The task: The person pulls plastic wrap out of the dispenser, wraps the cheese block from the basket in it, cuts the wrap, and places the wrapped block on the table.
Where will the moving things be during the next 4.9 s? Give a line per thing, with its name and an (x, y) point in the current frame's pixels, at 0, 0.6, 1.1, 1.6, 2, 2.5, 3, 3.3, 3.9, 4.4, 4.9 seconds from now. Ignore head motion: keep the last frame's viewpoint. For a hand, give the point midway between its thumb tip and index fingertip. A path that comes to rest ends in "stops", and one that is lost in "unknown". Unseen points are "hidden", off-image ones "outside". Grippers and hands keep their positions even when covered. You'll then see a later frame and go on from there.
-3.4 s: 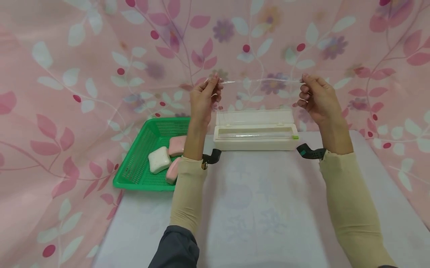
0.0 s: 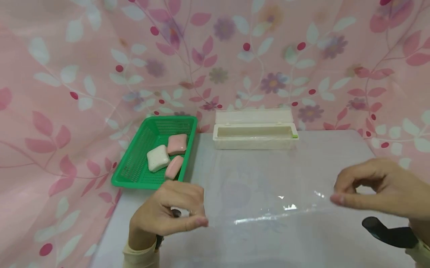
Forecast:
pink cheese block: (174, 167) (174, 167) (174, 167) (174, 167) (174, 167) (175, 168) (176, 169) (176, 167) (201, 145) (248, 167) (255, 180)
clear plastic wrap sheet: (262, 186) (256, 202) stops
left hand: (200, 226) outside outside outside (208, 264) (188, 180) (176, 165) (175, 166) (200, 144) (247, 169) (259, 183)
right hand: (337, 199) (302, 267) (294, 267) (293, 267) (290, 264) stops

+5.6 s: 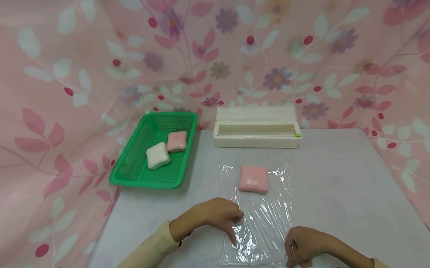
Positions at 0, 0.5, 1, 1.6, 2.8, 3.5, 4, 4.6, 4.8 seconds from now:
pink cheese block: (253, 179) (253, 179) (253, 179) (253, 179) (253, 179) (253, 179) (255, 178) (256, 160) (255, 156)
clear plastic wrap sheet: (257, 203) (256, 202) (257, 201) (258, 185) (257, 170) (256, 171) (258, 171) (258, 158) (257, 153)
left hand: (233, 235) (220, 251) (221, 253) (222, 209) (228, 164) (241, 172) (243, 185) (243, 158) (243, 150)
right hand: (292, 267) (291, 267) (292, 266) (299, 219) (282, 163) (271, 165) (263, 182) (266, 158) (265, 153)

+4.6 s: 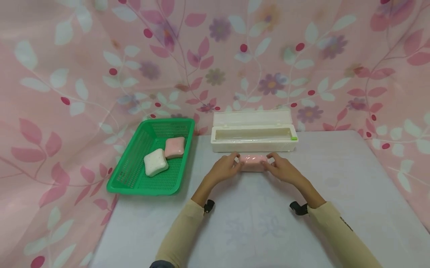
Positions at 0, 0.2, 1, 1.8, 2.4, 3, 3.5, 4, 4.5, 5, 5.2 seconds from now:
small green slide cutter: (294, 138) (294, 138) (294, 138) (294, 138) (295, 139) (285, 137) (247, 138) (213, 140) stops
left hand: (241, 161) (240, 154) (238, 147) (271, 142) (294, 139) (280, 139) unknown
right hand: (263, 161) (262, 156) (281, 144) (287, 141) (290, 140) (288, 139) (288, 139) (288, 140) (293, 144) (290, 149) (285, 151)

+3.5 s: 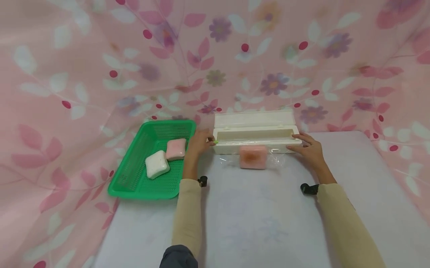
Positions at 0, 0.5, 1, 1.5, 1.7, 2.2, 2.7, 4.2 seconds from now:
pink cheese block: (253, 157) (253, 157) (253, 157) (253, 157) (253, 157) (254, 158) (251, 165) (253, 193)
clear plastic wrap sheet: (253, 158) (253, 158) (253, 158) (253, 159) (253, 160) (252, 159) (250, 167) (251, 194)
small green slide cutter: (250, 140) (214, 141) stops
right hand: (291, 141) (291, 141) (297, 145) (294, 151) (288, 153) (270, 161) (267, 176) (257, 214)

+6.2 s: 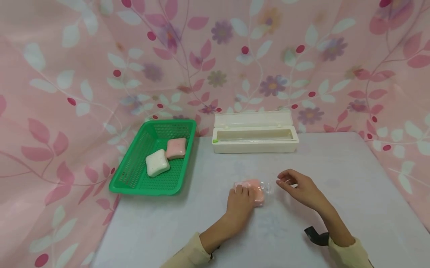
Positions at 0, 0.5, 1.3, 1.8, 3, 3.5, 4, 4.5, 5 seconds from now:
left hand: (248, 198) (247, 194) (246, 216) (245, 204) (242, 200) (244, 189) (240, 187) (244, 193) (246, 202)
right hand: (278, 182) (273, 189) (262, 216) (258, 206) (260, 207) (262, 190) (260, 186) (257, 194) (260, 203)

